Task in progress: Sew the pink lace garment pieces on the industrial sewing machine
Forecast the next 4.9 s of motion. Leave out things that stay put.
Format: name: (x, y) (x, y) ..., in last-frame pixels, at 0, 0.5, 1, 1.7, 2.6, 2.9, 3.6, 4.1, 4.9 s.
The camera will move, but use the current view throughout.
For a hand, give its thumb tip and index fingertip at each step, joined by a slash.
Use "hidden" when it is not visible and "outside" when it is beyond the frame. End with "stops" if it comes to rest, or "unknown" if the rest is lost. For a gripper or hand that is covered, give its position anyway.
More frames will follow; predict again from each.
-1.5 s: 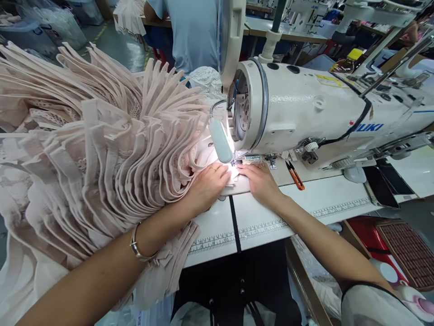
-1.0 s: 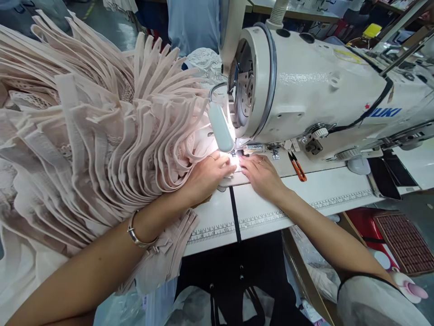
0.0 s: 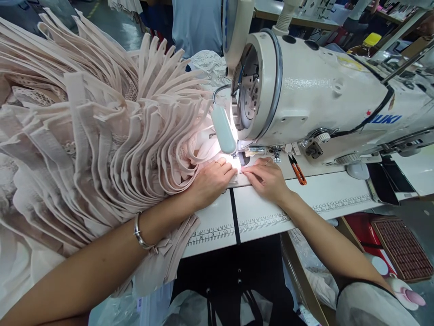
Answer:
left hand: (231, 173)/(232, 174) (223, 176)/(234, 171) (224, 172)/(234, 168) (225, 168)/(224, 176) (213, 161)/(218, 158) (220, 155)/(222, 155) (217, 169)/(218, 177) (218, 169)/(220, 177) (221, 169)/(221, 176)
right hand: (246, 171)/(240, 173) (251, 172)/(237, 176) (251, 173)/(235, 173) (249, 172)/(232, 164) (252, 163)/(239, 161) (254, 166)/(240, 164) (252, 167)/(235, 160) (249, 167)/(235, 161) (242, 164)/(235, 159)

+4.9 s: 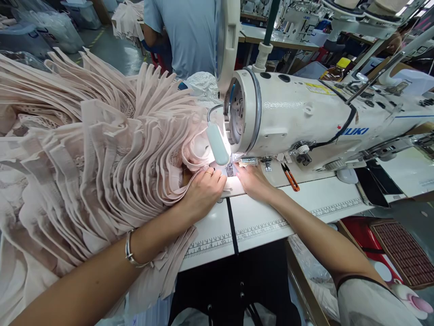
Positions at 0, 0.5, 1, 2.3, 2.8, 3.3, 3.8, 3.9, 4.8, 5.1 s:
pink lace garment piece: hidden (230, 186) (234, 185) (234, 184) (228, 180) (232, 181) (232, 181) (232, 181) (229, 176) (229, 175)
right hand: (238, 173)/(231, 169) (277, 158)/(274, 154) (257, 175)/(252, 176) (245, 175)/(243, 174) (242, 179)/(238, 178) (238, 188)/(236, 181) (238, 187)/(230, 176) (237, 187)/(230, 177) (243, 175)/(230, 172) (243, 174)/(232, 170)

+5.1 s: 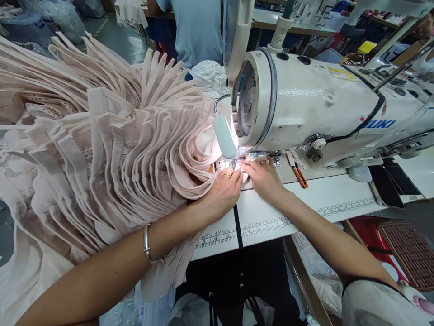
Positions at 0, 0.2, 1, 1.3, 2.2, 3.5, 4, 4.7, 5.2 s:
pink lace garment piece: (235, 169) (234, 169) (236, 167) (234, 173) (236, 174) (236, 175) (234, 175) (235, 179) (235, 181)
left hand: (234, 181)/(240, 177) (234, 179)/(239, 174) (233, 176)/(238, 171) (221, 175)/(229, 175) (229, 177)/(233, 177) (221, 177)/(234, 172) (221, 173)/(224, 177) (225, 169)/(225, 176) (212, 175)/(219, 163)
right hand: (249, 169)/(237, 165) (251, 169)/(237, 164) (250, 171)/(235, 163) (252, 171)/(236, 170) (243, 176)/(242, 181) (251, 176)/(238, 180) (253, 178)/(236, 175) (251, 173)/(236, 166) (254, 168)/(239, 164)

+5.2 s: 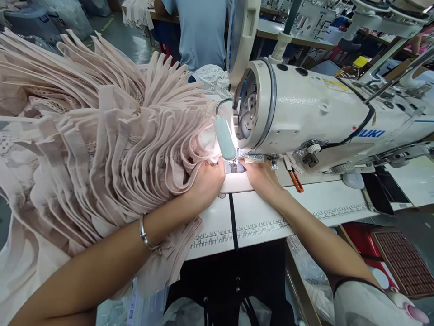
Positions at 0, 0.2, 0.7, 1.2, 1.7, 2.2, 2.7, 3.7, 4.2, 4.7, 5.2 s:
left hand: (211, 175)/(218, 164) (218, 164)/(222, 164) (219, 161)/(223, 167) (220, 177)/(222, 185) (222, 177)/(222, 184) (216, 180)/(224, 183) (227, 187)/(237, 192) (225, 186)/(233, 177) (224, 185)/(234, 176) (224, 185)/(234, 177) (224, 181)/(233, 174)
right hand: (252, 170)/(238, 166) (252, 172)/(239, 172) (252, 172)/(237, 165) (251, 173)/(235, 164) (251, 174)/(235, 163) (249, 174)/(234, 163) (281, 159)/(280, 158) (262, 172)/(250, 164) (252, 173)/(252, 167) (257, 174)/(252, 178) (242, 171)/(240, 170)

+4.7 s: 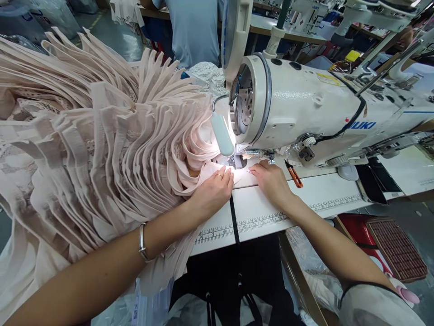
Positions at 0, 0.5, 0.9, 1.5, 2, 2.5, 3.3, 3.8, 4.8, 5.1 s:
pink lace garment piece: (238, 177) (231, 173) (229, 172) (234, 173) (233, 168) (232, 168) (231, 166) (231, 173) (234, 172) (235, 174)
left hand: (223, 182)/(232, 173) (223, 178)/(231, 171) (226, 186)/(237, 177) (228, 178)/(232, 179) (234, 181)/(240, 175) (232, 179)/(237, 174) (230, 176)/(236, 170) (223, 171)/(228, 171) (228, 174)/(230, 178) (231, 175)/(233, 177)
right hand: (255, 170)/(250, 174) (240, 168)/(238, 166) (243, 171)/(239, 170) (238, 178)/(234, 173) (247, 168)/(233, 164) (247, 169)/(232, 163) (247, 170)/(231, 161) (248, 170)/(232, 169) (241, 169)/(237, 177) (245, 174)/(237, 175)

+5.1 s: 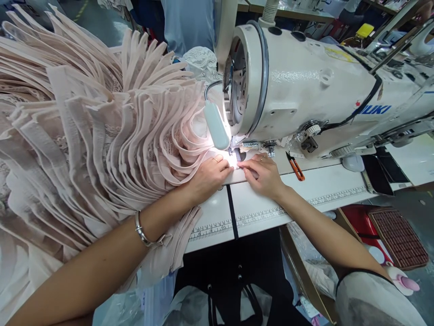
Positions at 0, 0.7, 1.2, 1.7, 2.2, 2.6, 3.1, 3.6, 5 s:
left hand: (229, 169)/(231, 171) (219, 170)/(228, 165) (219, 164)/(219, 163) (229, 167)/(222, 175) (207, 167)/(213, 163) (208, 156)/(212, 157) (213, 153)/(216, 154) (209, 166)/(214, 171) (216, 167)/(219, 175)
right hand: (244, 168)/(235, 169) (247, 168)/(233, 172) (247, 170)/(232, 168) (245, 168)/(230, 160) (245, 164)/(234, 154) (247, 160)/(235, 159) (251, 163)/(234, 159) (247, 163)/(231, 156) (248, 163)/(232, 154)

